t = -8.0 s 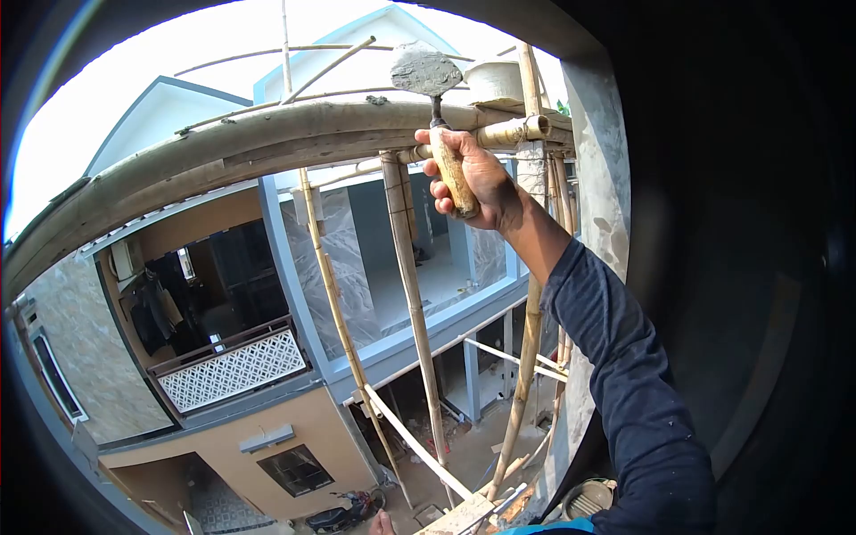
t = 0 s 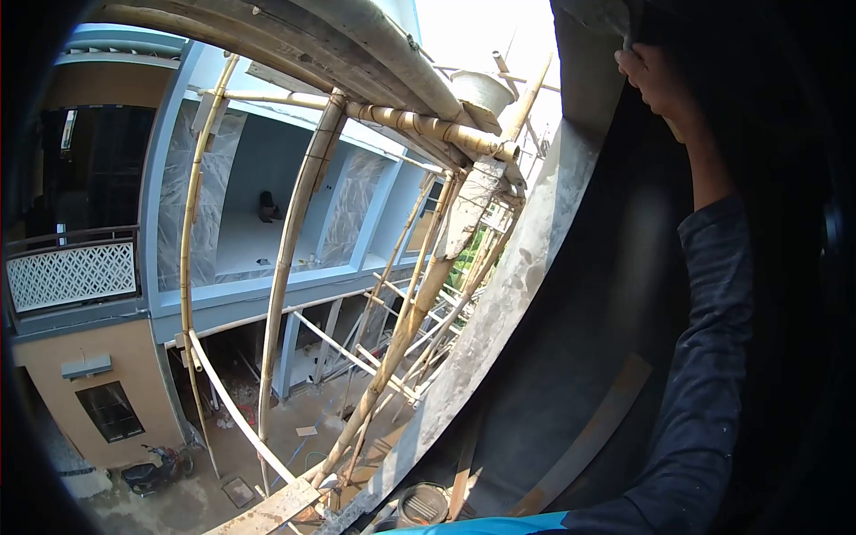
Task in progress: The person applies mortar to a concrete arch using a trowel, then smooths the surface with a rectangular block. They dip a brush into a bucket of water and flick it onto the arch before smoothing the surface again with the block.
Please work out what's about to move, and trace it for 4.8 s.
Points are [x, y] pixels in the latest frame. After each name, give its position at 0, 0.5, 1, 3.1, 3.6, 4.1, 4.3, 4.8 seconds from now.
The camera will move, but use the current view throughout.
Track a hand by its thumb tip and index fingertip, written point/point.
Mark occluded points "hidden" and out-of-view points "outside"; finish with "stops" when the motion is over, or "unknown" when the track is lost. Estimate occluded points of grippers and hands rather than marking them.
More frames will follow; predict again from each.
wooden-handled trowel: hidden hidden [645, 72] outside outside hidden hidden hidden
dark rectangular smoothing block: hidden hidden hidden hidden [424, 505] [414, 460] [422, 415] [461, 83]

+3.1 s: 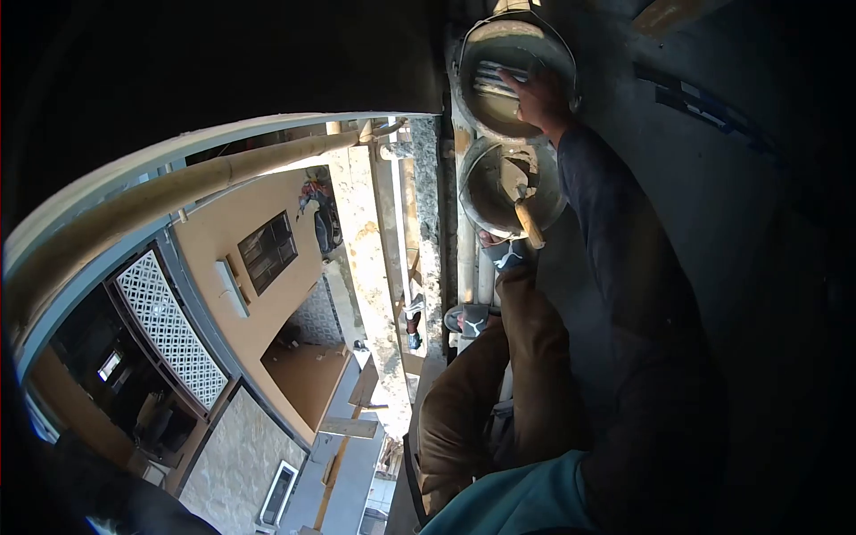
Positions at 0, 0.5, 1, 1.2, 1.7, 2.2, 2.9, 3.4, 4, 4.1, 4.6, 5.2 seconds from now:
dark rectangular smoothing block: hidden [520, 121] outside hidden hidden hidden hidden hidden hidden hidden hidden hidden

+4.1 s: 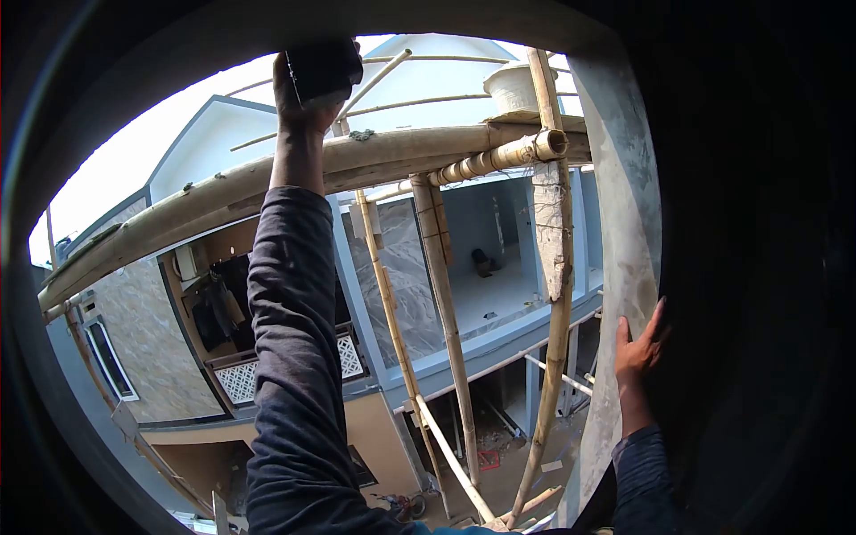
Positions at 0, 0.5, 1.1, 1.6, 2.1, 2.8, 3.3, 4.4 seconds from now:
dark rectangular smoothing block: [322, 68] [298, 87] [447, 58] [344, 120] [286, 54] [249, 92] [502, 35] [417, 25]
left hand: [280, 45]/[327, 22] [259, 76]/[307, 47] [413, 16]/[457, 16] [342, 111]/[286, 135] [303, 26]/[231, 76] [245, 73]/[206, 118] [532, 23]/[449, 39] outside/[367, 33]

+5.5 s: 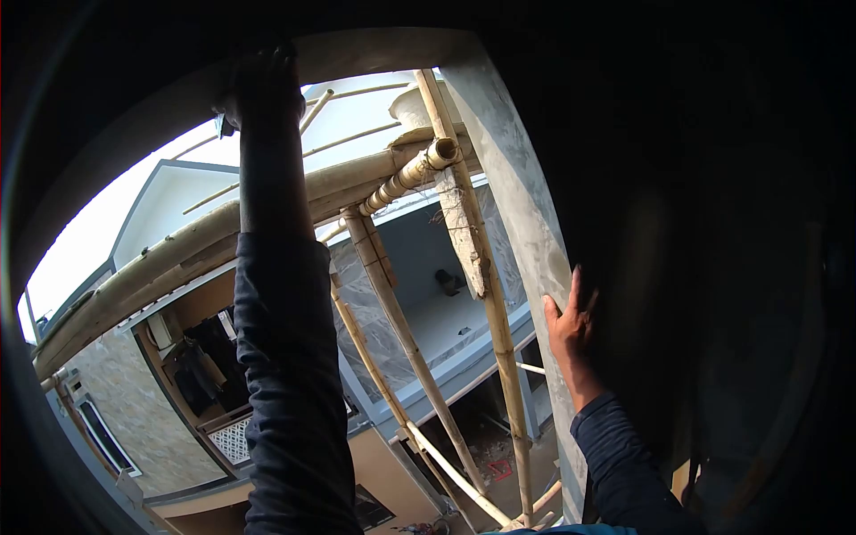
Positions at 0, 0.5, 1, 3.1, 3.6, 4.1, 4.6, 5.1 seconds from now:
dark rectangular smoothing block: [247, 100] [413, 69] hidden hidden hidden [623, 296] [633, 283] [683, 257]
left hand: [295, 68]/[288, 38] [448, 51]/[437, 26] [51, 171]/[64, 138] unknown

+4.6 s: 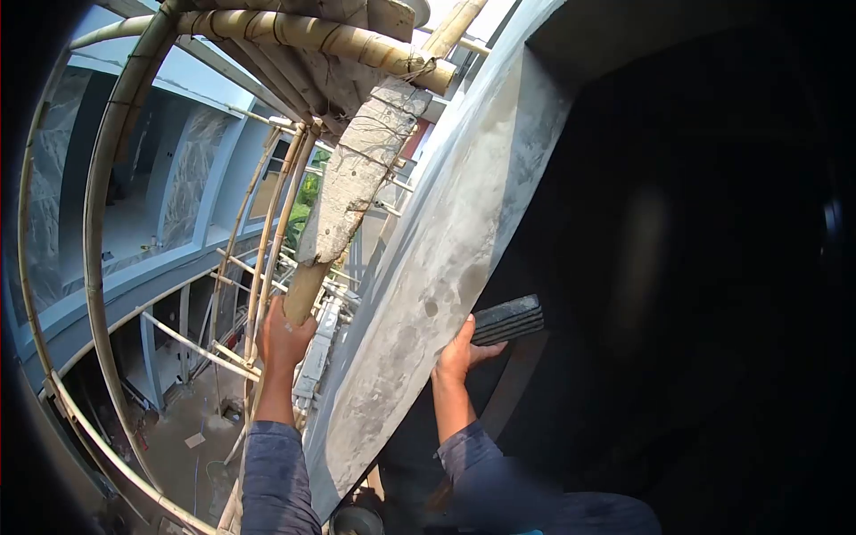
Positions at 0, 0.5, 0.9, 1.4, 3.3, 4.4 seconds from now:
dark rectangular smoothing block: [507, 320] [501, 310] [498, 311] [505, 312] outside hidden
left hand: [310, 313]/[290, 299] [310, 320]/[286, 301] [308, 319]/[286, 303] [308, 318]/[285, 300] [323, 337]/[311, 331] unknown
right hand: [467, 315]/[505, 333] [493, 321]/[469, 303] [481, 315]/[486, 316] [494, 320]/[485, 311] outside unknown

